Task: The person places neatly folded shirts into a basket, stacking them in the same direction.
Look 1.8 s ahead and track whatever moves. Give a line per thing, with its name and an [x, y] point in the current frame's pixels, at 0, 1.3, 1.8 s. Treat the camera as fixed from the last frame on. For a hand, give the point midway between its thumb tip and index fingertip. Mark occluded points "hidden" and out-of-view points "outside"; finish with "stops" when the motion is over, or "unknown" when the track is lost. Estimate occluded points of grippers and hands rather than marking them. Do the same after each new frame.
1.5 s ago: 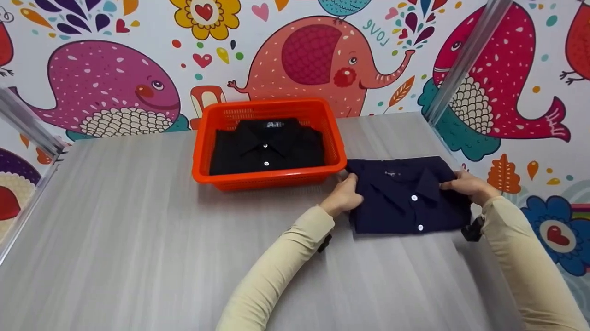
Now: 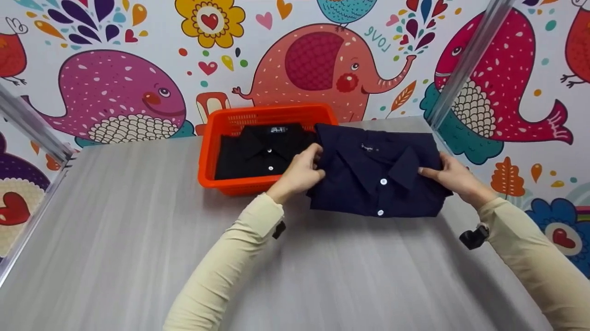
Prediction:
folded navy blue shirt: [378, 173] [323, 141] hidden
left hand: [323, 168] [261, 141] unknown
right hand: [422, 166] [371, 129] unknown

